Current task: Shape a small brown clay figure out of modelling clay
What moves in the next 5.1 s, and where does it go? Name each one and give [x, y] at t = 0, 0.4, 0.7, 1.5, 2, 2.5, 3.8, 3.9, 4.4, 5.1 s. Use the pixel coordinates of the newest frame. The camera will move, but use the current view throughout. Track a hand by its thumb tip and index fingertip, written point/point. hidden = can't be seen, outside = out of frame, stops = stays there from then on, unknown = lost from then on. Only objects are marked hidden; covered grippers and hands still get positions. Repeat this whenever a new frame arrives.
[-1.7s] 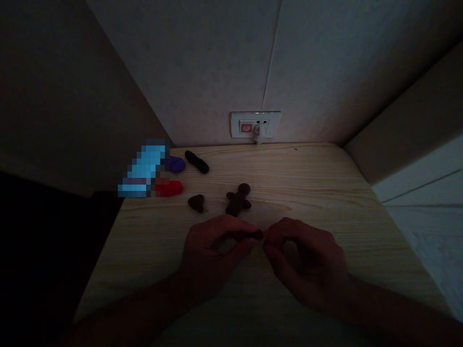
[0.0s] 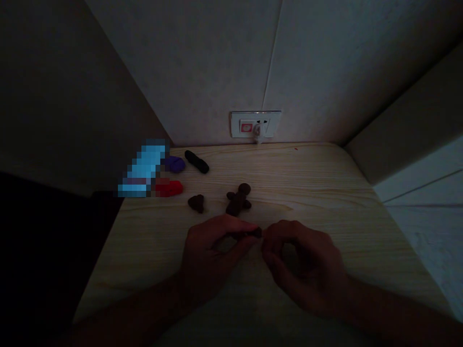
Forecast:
small brown clay piece: [257, 232] [257, 232] [258, 232] [258, 236] [258, 234] [262, 232] [266, 246] [266, 246] [269, 250] [269, 252]
left hand: [253, 235]/[257, 231] [256, 236]/[261, 232] [255, 236]/[260, 230] [251, 241]/[256, 234] [258, 240]/[258, 231] [261, 235]/[266, 231] [267, 244]/[267, 242] [268, 245]/[266, 243] [270, 247]/[268, 247] [271, 252]/[269, 252]
right hand: [269, 255]/[266, 248] [268, 256]/[266, 253] [267, 257]/[265, 255] [268, 254]/[270, 251] [268, 250]/[268, 249] [267, 244]/[262, 227] [266, 252]/[264, 246] [267, 251]/[263, 245] [269, 257]/[268, 249] [267, 254]/[273, 252]

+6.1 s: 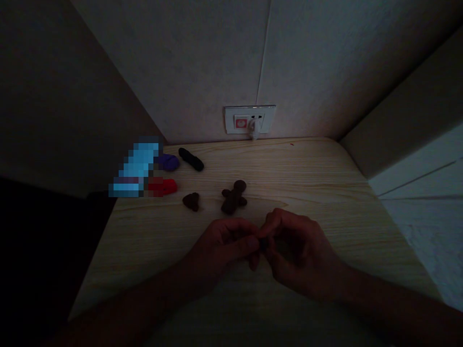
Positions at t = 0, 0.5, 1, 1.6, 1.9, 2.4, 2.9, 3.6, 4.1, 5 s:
small brown clay piece: [263, 244] [263, 244] [266, 250] [266, 252] [263, 246] [262, 241] [261, 240] [259, 234] stops
left hand: [264, 242]/[264, 239] [263, 242]/[263, 243] [270, 251]/[267, 251] [269, 253]/[265, 252] [263, 243]/[262, 242] [261, 241]/[259, 240] [261, 238]/[264, 241] [258, 228]/[264, 236] [255, 229]/[263, 232] [259, 233]/[263, 229]
right hand: [261, 254]/[261, 245] [266, 252]/[266, 247] [263, 246]/[271, 250] [261, 248]/[265, 248] [264, 254]/[263, 246] [261, 247]/[259, 240] [260, 253]/[257, 238] [253, 247]/[257, 233] [259, 238]/[253, 229] [262, 244]/[255, 225]

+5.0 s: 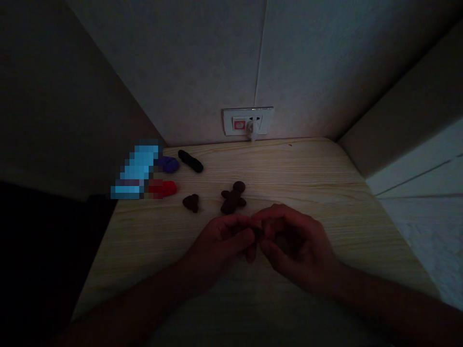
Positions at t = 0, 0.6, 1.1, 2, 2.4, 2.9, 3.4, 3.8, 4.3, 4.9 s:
small brown clay piece: [258, 233] [254, 231] [254, 230] [255, 236] [256, 239] [258, 240] [259, 241] [260, 242] [262, 243] [257, 240]
left hand: [258, 233]/[262, 230] [255, 236]/[250, 226] [253, 226]/[254, 225] [252, 227]/[251, 235] [256, 237]/[252, 237] [260, 242]/[254, 241] [262, 244]/[257, 243] [263, 244]/[259, 242] [265, 247]/[260, 247] [255, 230]/[256, 240]
right hand: [261, 244]/[254, 226] [257, 244]/[255, 228] [255, 246]/[254, 226] [254, 248]/[252, 232] [259, 242]/[260, 244] [259, 246]/[262, 245] [258, 248]/[263, 244] [259, 250]/[265, 244] [260, 249]/[265, 245] [256, 253]/[251, 236]

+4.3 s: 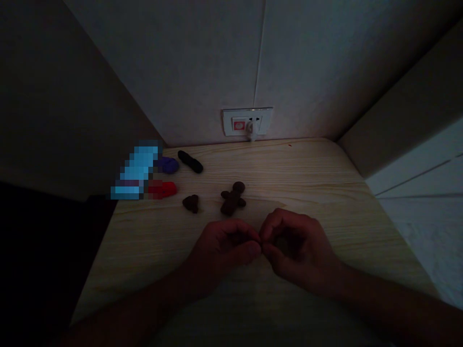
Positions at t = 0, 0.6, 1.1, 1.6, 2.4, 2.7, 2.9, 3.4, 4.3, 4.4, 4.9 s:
small brown clay piece: [261, 244] [257, 241] [254, 238] [257, 238] [255, 226] [254, 231] [254, 231] [253, 232] [254, 237] [254, 236] [255, 232]
left hand: [264, 247]/[260, 247] [254, 231]/[255, 241] [250, 226]/[250, 238] [253, 228]/[250, 235] [254, 236]/[247, 223] [252, 239]/[253, 232] [251, 238]/[254, 230] [249, 237]/[251, 230] [253, 239]/[253, 232] stops
right hand: [259, 250]/[265, 246] [255, 254]/[251, 237] [257, 252]/[261, 246] [258, 243]/[258, 239] [256, 234]/[253, 224] [255, 237]/[251, 229] [254, 239]/[251, 229] [254, 244]/[253, 232] [255, 248]/[251, 233] [256, 248]/[252, 237] [257, 242]/[257, 233]

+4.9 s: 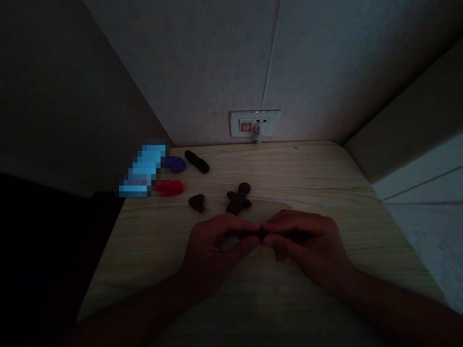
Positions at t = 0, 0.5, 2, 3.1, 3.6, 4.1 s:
small brown clay piece: [262, 232] [261, 229] [265, 231] [277, 189] [273, 202] [268, 211]
brown clay figure: [239, 199] [239, 199] [239, 199] [241, 201] [242, 181] [243, 192]
left hand: [259, 241]/[260, 231] [254, 233]/[255, 225] [241, 216]/[247, 217] [238, 214]/[222, 191] [256, 202]/[249, 183] [260, 210]/[249, 190]
right hand: [264, 243]/[264, 234] [263, 236]/[261, 227] [269, 237]/[266, 222] [281, 189]/[282, 189] [271, 211]/[274, 198] [267, 218]/[271, 212]

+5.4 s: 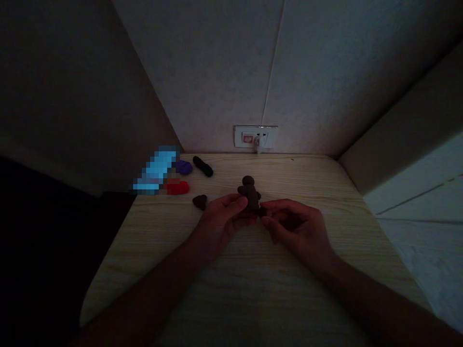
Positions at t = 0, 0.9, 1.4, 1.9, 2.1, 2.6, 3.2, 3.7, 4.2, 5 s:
small brown clay piece: [262, 212] [264, 217] [268, 214] [268, 217] [268, 216] [267, 215] [267, 217] stops
brown clay figure: [250, 196] [251, 207] [256, 203] [255, 204] [253, 202] [250, 201] stops
left hand: [248, 198]/[252, 200] [254, 206]/[247, 204] [256, 220]/[257, 195] [259, 220]/[258, 198] [260, 220]/[258, 200] [259, 219]/[255, 203] [260, 220]/[255, 203] [258, 223]/[253, 207] [260, 226]/[254, 212] [260, 224]/[252, 211]
right hand: [260, 219]/[259, 208] [262, 225]/[264, 217] [268, 222]/[269, 214] [267, 227]/[267, 215] [267, 226]/[266, 215] [267, 224]/[266, 211] [265, 226]/[262, 210] [267, 226]/[264, 212] [267, 227]/[264, 213] [267, 229]/[266, 215]

